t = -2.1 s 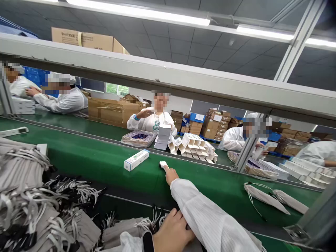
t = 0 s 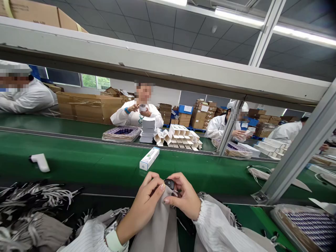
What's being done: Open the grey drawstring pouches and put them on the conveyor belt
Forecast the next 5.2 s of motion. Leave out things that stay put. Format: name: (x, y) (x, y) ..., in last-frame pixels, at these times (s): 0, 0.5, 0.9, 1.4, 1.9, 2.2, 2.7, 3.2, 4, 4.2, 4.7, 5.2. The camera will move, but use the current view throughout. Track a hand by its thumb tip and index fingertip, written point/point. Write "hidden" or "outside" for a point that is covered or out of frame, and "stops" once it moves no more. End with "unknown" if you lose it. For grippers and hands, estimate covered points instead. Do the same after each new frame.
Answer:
grey drawstring pouch: hidden hidden (179, 224) (193, 185) (196, 175) (192, 180) (226, 183) stops
white handheld thermometer: (40, 162) (40, 162) (40, 162) (40, 162) (40, 162) (40, 162) (40, 162) (40, 162) (40, 162) (40, 162) (40, 162) (127, 170)
grey drawstring pouch: hidden hidden hidden hidden (168, 226) (168, 227) (164, 228) (161, 231) (161, 235) (162, 234) (160, 228) (162, 231)
left hand: (164, 185)/(166, 194) (165, 185)/(167, 189) (166, 212)/(149, 236) (179, 235)/(187, 251) (161, 205)/(164, 203) (164, 210)/(168, 205) (156, 204)/(163, 204) (158, 206)/(159, 211) (161, 209)/(166, 211) (161, 211)/(162, 214) (166, 201)/(164, 207) (165, 218)/(171, 217)
right hand: (165, 202)/(168, 180) (168, 199)/(166, 184) (199, 168)/(195, 173) outside/(159, 208) (201, 166)/(208, 158) (196, 172)/(198, 161) (166, 212)/(165, 202) (165, 210)/(168, 205) (166, 216)/(168, 210) (168, 222)/(169, 213) (178, 191)/(167, 182) (141, 177)/(140, 164)

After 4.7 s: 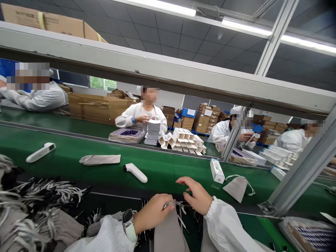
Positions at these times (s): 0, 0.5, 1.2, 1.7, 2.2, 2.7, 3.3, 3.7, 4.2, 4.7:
white handheld thermometer: (136, 172) (137, 171) (192, 185) hidden hidden hidden hidden hidden hidden hidden
grey drawstring pouch: (169, 231) (173, 234) (179, 240) (173, 238) (164, 234) (190, 235) (207, 179) (195, 176) (226, 181) (226, 181)
grey drawstring pouch: hidden hidden hidden hidden hidden hidden outside outside (175, 239) (168, 245)
left hand: (172, 205)/(171, 210) (171, 222)/(177, 221) (180, 204)/(179, 210) (176, 194)/(176, 201) (172, 183)/(172, 190) (173, 200)/(164, 225) (175, 207)/(176, 205) (171, 234)/(172, 227) (176, 206)/(174, 201) (175, 204)/(176, 201)
right hand: (184, 195)/(174, 186) (147, 179)/(145, 166) (182, 187)/(189, 164) (181, 184)/(179, 192) (177, 188)/(170, 191) (201, 177)/(196, 172) (206, 168)/(211, 164) (200, 183)/(198, 171) (178, 202)/(177, 194) (182, 209)/(179, 199)

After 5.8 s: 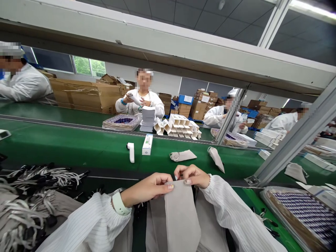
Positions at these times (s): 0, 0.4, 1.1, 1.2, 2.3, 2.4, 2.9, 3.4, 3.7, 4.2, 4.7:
white handheld thermometer: (131, 152) (131, 152) (143, 155) (152, 153) hidden hidden hidden hidden hidden hidden hidden
grey drawstring pouch: (182, 217) (153, 217) (140, 203) (144, 201) (167, 204) (169, 204) (176, 206) (178, 174) (184, 162) (186, 153) (209, 155)
grey drawstring pouch: hidden hidden hidden hidden hidden hidden hidden (177, 222) (174, 215) (173, 212) (163, 215)
left hand: (174, 185)/(168, 191) (168, 199)/(162, 203) (168, 193)/(169, 191) (169, 187)/(171, 189) (170, 174)/(168, 181) (169, 171)/(167, 179) (175, 192)/(159, 211) (173, 178)/(173, 191) (169, 189)/(174, 185) (161, 187)/(166, 181) (158, 185)/(167, 179)
right hand: (184, 186)/(189, 188) (172, 190)/(171, 187) (149, 155)/(151, 146) (159, 153)/(163, 142) (172, 175)/(176, 189) (173, 171)/(175, 191) (194, 154)/(195, 162) (166, 187)/(166, 175) (185, 160)/(191, 150) (188, 165)/(191, 152) (168, 187)/(165, 178)

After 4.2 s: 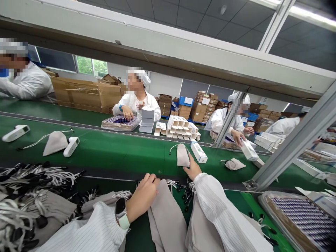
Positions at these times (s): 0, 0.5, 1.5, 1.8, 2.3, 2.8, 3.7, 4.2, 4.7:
grey drawstring pouch: (183, 155) (252, 161) stops
white handheld thermometer: (71, 146) (71, 146) (71, 146) (71, 146) (71, 146) (71, 146) (134, 144) (171, 162) hidden
grey drawstring pouch: (168, 216) (158, 218) (158, 222) (159, 222) (159, 224) (164, 216) (162, 204) (166, 215) (157, 208)
left hand: (157, 189)/(162, 183) (154, 187)/(163, 182) (156, 188)/(158, 187) (157, 188)/(159, 187) (157, 188)/(159, 188) (162, 180)/(163, 187) (162, 184)/(165, 187) (166, 184)/(169, 190) (161, 169)/(164, 173)
right hand: (185, 168)/(189, 154) (164, 189)/(162, 180) (162, 188)/(162, 185) (161, 188)/(162, 185) (161, 189)/(162, 186) (169, 178)/(172, 182) (145, 148)/(147, 144) (173, 169)/(187, 145) (166, 166)/(166, 183)

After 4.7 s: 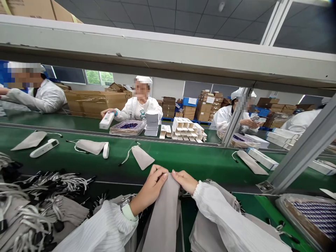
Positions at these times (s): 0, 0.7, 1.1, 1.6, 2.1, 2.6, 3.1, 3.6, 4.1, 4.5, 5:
grey drawstring pouch: (164, 213) (171, 213) (200, 162) (247, 168) stops
white handheld thermometer: (106, 150) (106, 150) (106, 150) (106, 150) (106, 150) (106, 150) (123, 153) (173, 171) hidden hidden hidden
grey drawstring pouch: hidden hidden (163, 220) (164, 223) (162, 231) (158, 219) (164, 223) (171, 227) (159, 213) (167, 213) (176, 210)
left hand: (167, 173)/(170, 177) (162, 168)/(167, 177) (169, 181)/(174, 175) (163, 190)/(166, 191) (172, 191)/(163, 196) (170, 193)/(172, 192) unknown
right hand: (172, 169)/(172, 187) (179, 167)/(177, 171) (194, 153)/(206, 148) (176, 178)/(172, 173) (170, 200)/(174, 196) (142, 166)/(143, 157) (151, 158)/(153, 152) (178, 169)/(182, 150) (174, 173)/(172, 177) (175, 166)/(172, 176) (186, 163)/(184, 163)

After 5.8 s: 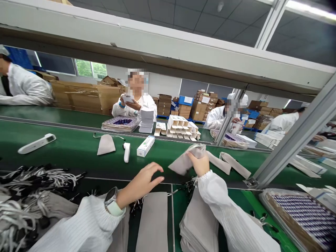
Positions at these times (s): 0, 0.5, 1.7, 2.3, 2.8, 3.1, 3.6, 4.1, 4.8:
grey drawstring pouch: (187, 160) (180, 158) stops
white handheld thermometer: (127, 152) (127, 152) (127, 152) (155, 151) (163, 171) hidden hidden hidden hidden
grey drawstring pouch: (153, 221) (152, 222) (158, 220) (153, 217) (149, 214) (149, 211) (167, 209) (187, 155) (188, 150)
stack of grey pouches: (200, 224) (200, 224) (200, 224) (200, 224) (200, 224) (200, 224) (200, 224) (204, 224) (180, 214)
left hand: (162, 180)/(164, 175) (155, 201)/(156, 195) (165, 189)/(164, 194) (163, 184)/(166, 189) (159, 170)/(162, 173) (159, 167)/(162, 170) (162, 171)/(163, 187) outside outside/(196, 245)
right hand: (185, 154)/(189, 150) (174, 177)/(171, 169) (168, 168)/(164, 169) (162, 153)/(167, 143) (167, 167)/(166, 168) (167, 165)/(159, 180) (179, 169)/(171, 166) (188, 156)/(195, 146) (173, 183)/(170, 169)

